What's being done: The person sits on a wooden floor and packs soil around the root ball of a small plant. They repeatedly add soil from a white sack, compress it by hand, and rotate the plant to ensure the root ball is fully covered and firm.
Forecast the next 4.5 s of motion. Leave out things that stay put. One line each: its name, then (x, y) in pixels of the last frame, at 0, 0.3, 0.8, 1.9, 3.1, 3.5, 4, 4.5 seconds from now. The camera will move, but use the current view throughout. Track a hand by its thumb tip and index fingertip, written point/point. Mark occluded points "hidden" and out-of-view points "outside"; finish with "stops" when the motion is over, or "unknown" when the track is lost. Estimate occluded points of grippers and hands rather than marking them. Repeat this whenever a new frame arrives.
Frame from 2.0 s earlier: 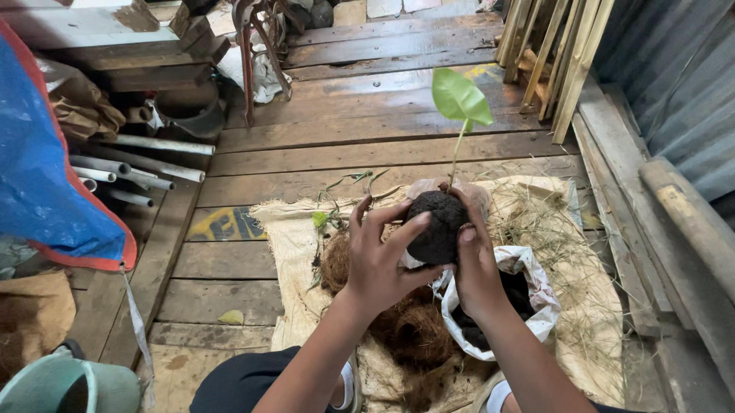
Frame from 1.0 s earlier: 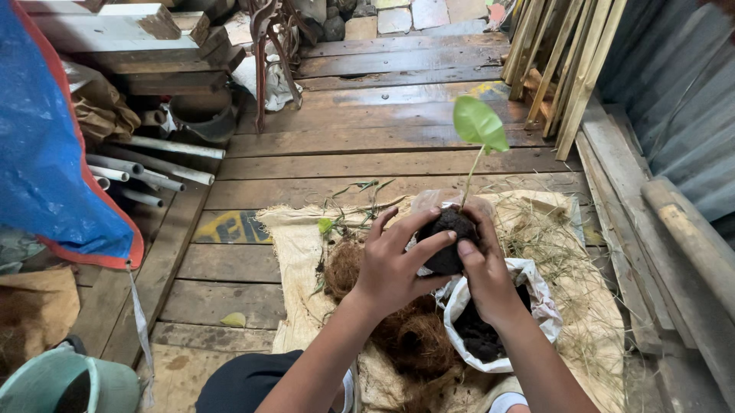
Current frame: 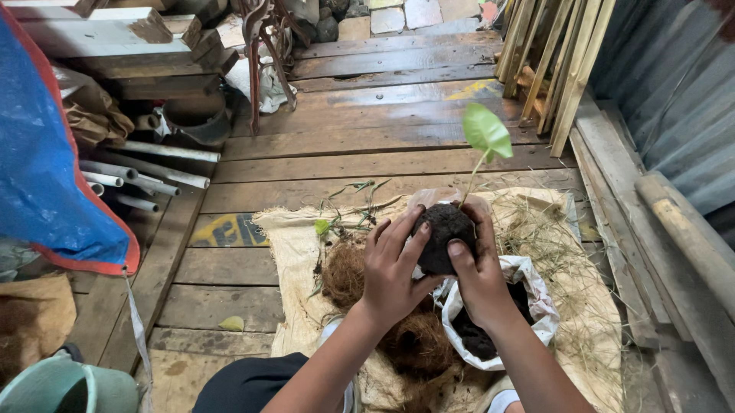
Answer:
small green plant with dark soil root ball: (444, 239) (441, 240) (445, 244) (422, 257) (430, 266) (423, 275) (428, 268) (418, 262)
left hand: (451, 277)/(427, 225) (451, 279)/(435, 237) (452, 281)/(422, 236) (426, 289)/(411, 253) (424, 307)/(412, 241) (422, 306)/(409, 249) (436, 314)/(407, 241) (420, 299)/(401, 240)
right hand: (454, 243)/(462, 207) (463, 233)/(453, 210) (450, 248)/(454, 210) (442, 259)/(430, 223) (424, 285)/(427, 232) (411, 310)/(417, 247) (431, 287)/(426, 241) (421, 283)/(422, 232)

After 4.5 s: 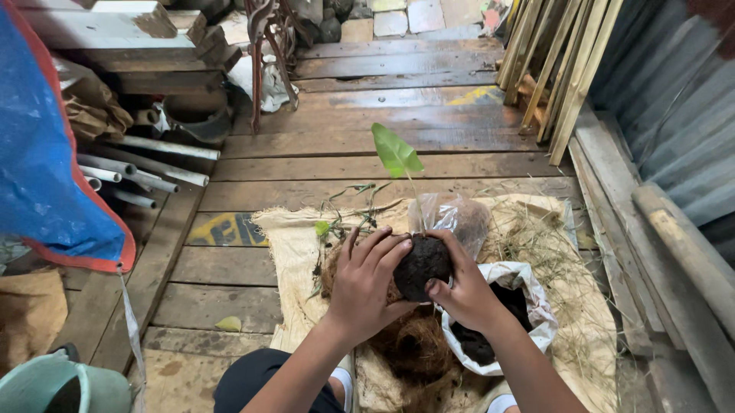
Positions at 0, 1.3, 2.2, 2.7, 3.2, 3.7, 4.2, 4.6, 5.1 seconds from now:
small green plant with dark soil root ball: (421, 266) (414, 254) (418, 250) (411, 247) (408, 266) (408, 257) (406, 246) (405, 255) (403, 259)
left hand: (422, 303)/(405, 243) (412, 287)/(402, 234) (423, 274)/(412, 248) (419, 266)/(392, 244) (424, 285)/(404, 247) (431, 292)/(409, 239) (420, 272)/(407, 220) (429, 291)/(404, 229) (428, 290)/(399, 236)
right hand: (425, 288)/(425, 236) (420, 279)/(425, 220) (444, 253)/(430, 220) (409, 273)/(420, 218) (438, 267)/(409, 228) (449, 257)/(412, 227) (404, 272)/(426, 227) (445, 251)/(412, 225) (443, 260)/(421, 226)

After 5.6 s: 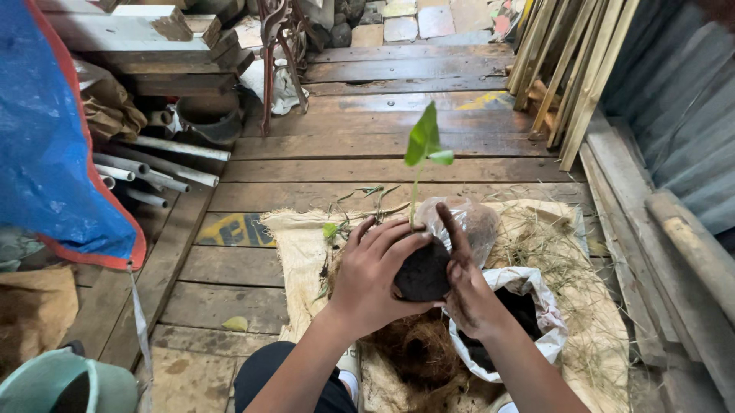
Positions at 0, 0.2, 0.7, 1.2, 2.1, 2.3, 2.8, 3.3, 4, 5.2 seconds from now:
small green plant with dark soil root ball: (421, 268) (423, 274) (418, 256) (417, 254) (416, 250) (415, 252) (411, 252) (421, 255) (426, 262) (434, 257)
left hand: (438, 303)/(426, 237) (441, 310)/(430, 247) (433, 294)/(424, 227) (430, 292)/(413, 227) (421, 288)/(417, 225) (427, 291)/(411, 224) (427, 287)/(420, 227) (430, 292)/(423, 239) (433, 289)/(430, 250) (437, 290)/(415, 238)
right hand: (457, 268)/(443, 208) (466, 277)/(425, 215) (461, 273)/(435, 210) (467, 246)/(426, 224) (426, 255)/(429, 221) (462, 248)/(425, 224) (442, 256)/(428, 222) (429, 273)/(431, 222) (419, 284)/(435, 230) (443, 277)/(440, 223)

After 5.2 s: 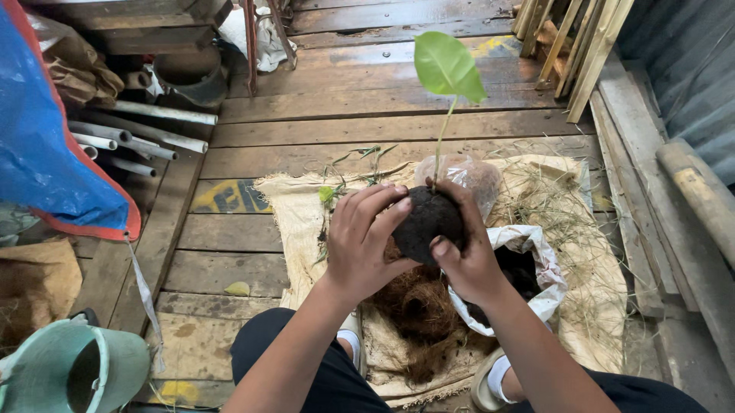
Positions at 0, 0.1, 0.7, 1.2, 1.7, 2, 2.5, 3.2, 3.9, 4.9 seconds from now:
small green plant with dark soil root ball: (428, 225) (426, 228) (419, 235) (433, 219) (422, 228) (426, 235) (435, 226) (411, 212) (412, 215) (370, 187)
left hand: (432, 260)/(406, 205) (433, 255)/(407, 201) (431, 263)/(406, 208) (444, 272)/(414, 192) (433, 256)/(408, 189) (442, 267)/(408, 199) (446, 255)/(409, 184) (435, 240)/(419, 202) (430, 246)/(408, 207) (395, 210)/(355, 155)
right hand: (437, 246)/(435, 188) (429, 256)/(434, 193) (434, 265)/(422, 200) (456, 224)/(436, 187) (424, 238)/(423, 200) (477, 207)/(434, 197) (457, 232)/(444, 194) (424, 223)/(427, 182) (448, 211)/(446, 203) (453, 234)/(459, 219)

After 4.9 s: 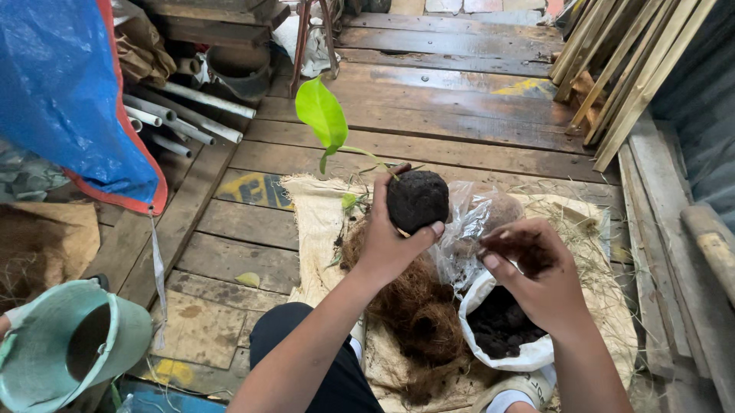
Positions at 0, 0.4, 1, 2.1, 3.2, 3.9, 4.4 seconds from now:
small green plant with dark soil root ball: (417, 201) (440, 227) (438, 234) (444, 247) (464, 263) (475, 254) (481, 227)
left hand: (438, 226)/(408, 168) (456, 265)/(439, 201) (446, 264)/(435, 202) (449, 245)/(450, 220) (477, 305)/(471, 224) (496, 298)/(474, 222) (503, 266)/(485, 187)
right hand: (491, 259)/(499, 245) (491, 253)/(486, 229) (457, 263)/(459, 220) (463, 271)/(483, 230) (500, 284)/(491, 259) (466, 301)/(503, 242) (474, 265)/(501, 213)

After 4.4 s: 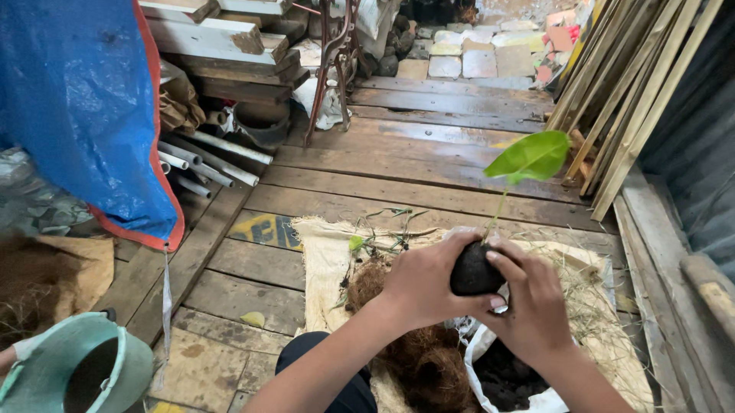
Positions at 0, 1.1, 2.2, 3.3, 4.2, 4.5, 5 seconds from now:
small green plant with dark soil root ball: (477, 268) (463, 275) (491, 276) (525, 288) (516, 290) (509, 298) (507, 300)
left hand: (497, 305)/(479, 232) (439, 242)/(467, 251) (474, 296)/(466, 244) (488, 322)/(489, 266) (480, 316)/(486, 265) (475, 307)/(489, 271) (469, 298)/(487, 272)
right hand: (471, 306)/(494, 256) (449, 308)/(474, 255) (485, 314)/(511, 250) (501, 322)/(540, 259) (493, 324)/(530, 265) (488, 335)/(519, 276) (485, 334)/(516, 279)

